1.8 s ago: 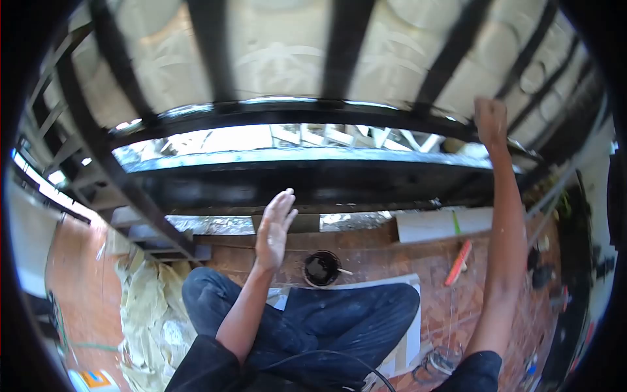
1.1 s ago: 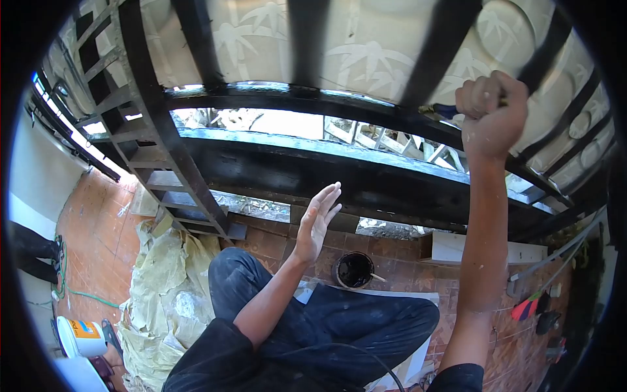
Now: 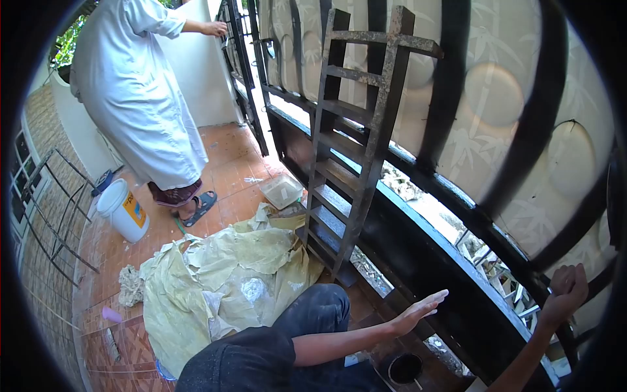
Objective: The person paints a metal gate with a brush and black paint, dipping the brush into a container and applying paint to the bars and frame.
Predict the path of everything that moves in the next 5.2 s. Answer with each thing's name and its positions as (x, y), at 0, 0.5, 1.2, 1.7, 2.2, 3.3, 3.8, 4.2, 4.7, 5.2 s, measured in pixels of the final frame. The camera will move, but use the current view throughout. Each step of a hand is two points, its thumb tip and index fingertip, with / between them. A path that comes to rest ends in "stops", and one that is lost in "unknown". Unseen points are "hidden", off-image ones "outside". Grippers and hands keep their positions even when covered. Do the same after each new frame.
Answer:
blue-handled paintbrush: hidden hidden (555, 295) (542, 257) (536, 231) (513, 189) (480, 202) (476, 203) (503, 219) (520, 229)
left hand: (433, 302)/(443, 290) (429, 298)/(443, 288) (430, 294)/(443, 284) (426, 288)/(442, 278) unknown
right hand: (579, 267)/(567, 290) (577, 269)/(566, 285) (587, 285)/(575, 308) (588, 248)/(576, 276) (576, 219)/(561, 228) (497, 174)/(499, 193) (508, 163)/(500, 188) (499, 168)/(487, 189) (532, 173)/(531, 200) (587, 296)/(580, 314)

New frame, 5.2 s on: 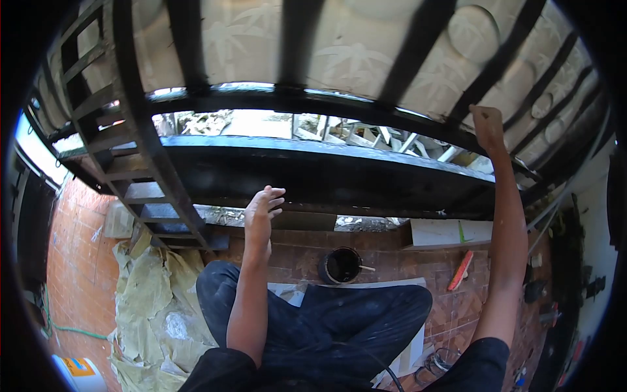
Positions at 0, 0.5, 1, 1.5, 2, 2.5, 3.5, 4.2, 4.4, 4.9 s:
blue-handled paintbrush: (339, 73) (372, 71) (505, 144) (518, 146) (520, 148) (522, 150) (523, 150) (522, 148) hidden hidden
left hand: (266, 188)/(281, 191) (264, 191)/(279, 191) (296, 189)/(306, 191) (317, 171)/(324, 170) (314, 168)/(321, 165) unknown
right hand: (473, 103)/(476, 121) (346, 52)/(347, 80) (519, 123)/(513, 127) (512, 139)/(513, 154) (542, 144)/(539, 154) (541, 128)/(542, 145) (531, 124)/(531, 141) (552, 134)/(548, 150) (534, 134)/(535, 150) (529, 130)/(531, 145)

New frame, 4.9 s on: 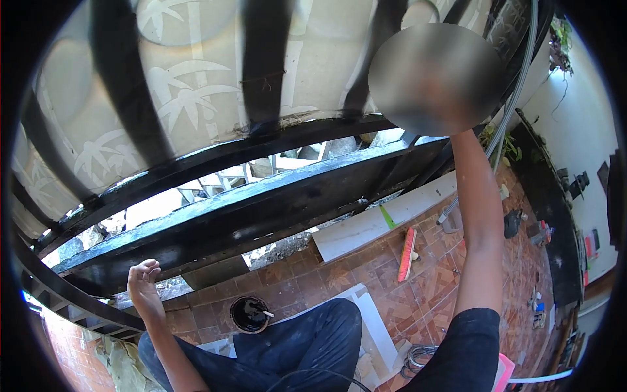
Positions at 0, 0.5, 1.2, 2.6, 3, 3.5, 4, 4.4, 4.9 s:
blue-handled paintbrush: hidden hidden hidden (425, 87) (423, 99) (409, 106) (406, 109) (410, 96) (407, 95)
left hand: (132, 270)/(147, 272) (130, 271)/(146, 273) (130, 271)/(145, 271) (121, 279)/(137, 278) (120, 280)/(136, 278) unknown
right hand: (413, 66)/(425, 85) (407, 78)/(411, 93) (441, 68)/(446, 87) (432, 54)/(436, 68) (425, 55)/(428, 72) (407, 65)/(418, 84) (399, 70)/(409, 84) (421, 55)/(429, 73) (422, 51)/(434, 73)

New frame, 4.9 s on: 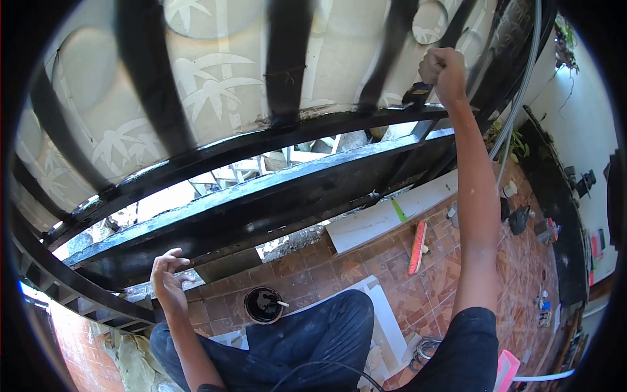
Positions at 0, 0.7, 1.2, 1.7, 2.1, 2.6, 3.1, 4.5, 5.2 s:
blue-handled paintbrush: (419, 90) (425, 96) (415, 100) (393, 97) (390, 89) (415, 97) (433, 99) (344, 289) (392, 293)
left hand: (158, 262)/(172, 258) (155, 263)/(169, 260) (154, 264)/(168, 261) (152, 267)/(166, 263) (146, 269)/(163, 265) (142, 272)/(158, 267) (143, 270)/(160, 267) (197, 278)/(202, 278) (224, 282)/(221, 279)
right hand: (433, 48)/(444, 70) (433, 53)/(440, 71) (412, 56)/(423, 76) (405, 56)/(414, 80) (382, 49)/(397, 73) (408, 56)/(418, 75) (437, 66)/(441, 83) (399, 304)/(386, 314) (434, 294)/(426, 309)

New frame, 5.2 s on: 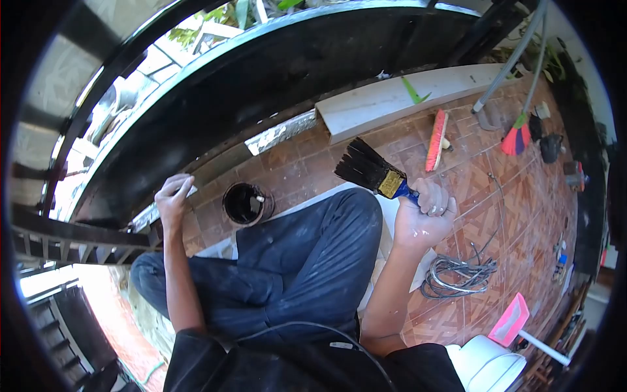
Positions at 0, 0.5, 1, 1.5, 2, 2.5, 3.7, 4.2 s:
blue-handled paintbrush: (394, 185) (349, 190) (256, 187) (245, 182) (213, 207) (208, 211) (217, 203) hidden
left hand: (191, 181)/(190, 178) (174, 195)/(184, 196) (158, 202)/(177, 194) (180, 202)/(180, 196) (208, 225)/(196, 218) (205, 222)/(196, 220) (187, 218)/(180, 218) (165, 202)/(169, 199)
right hand: (454, 195)/(442, 215) (413, 222)/(402, 234) (288, 181)/(291, 194) (294, 192)/(294, 210) (249, 233)/(256, 247) (239, 238)/(248, 253) (243, 248)/(256, 257) unknown

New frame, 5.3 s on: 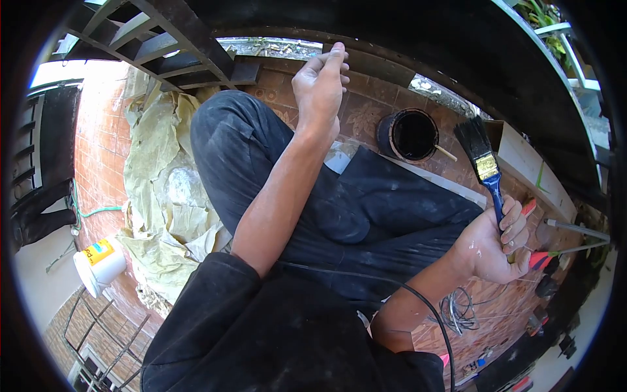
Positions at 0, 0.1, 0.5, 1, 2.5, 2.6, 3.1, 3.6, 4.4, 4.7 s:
blue-handled paintbrush: (488, 171) (489, 175) (472, 173) (459, 167) (479, 160) (479, 160) (479, 159) stops
left hand: (344, 50)/(347, 57) (336, 49)/(349, 63) (362, 41)/(346, 42) (383, 55)/(362, 25) (466, 32)/(459, 27) (457, 32)/(450, 27) (420, 52)/(412, 47) (340, 76)/(336, 63) (368, 97)/(339, 19) (352, 47)/(369, 49)
right hand: (529, 249)/(511, 254) (528, 254)/(510, 257) (520, 250)/(500, 256) (520, 220)/(495, 237) (520, 189)/(510, 202) (521, 189)/(509, 201) (521, 190)/(510, 202) (521, 192)/(510, 204) stops

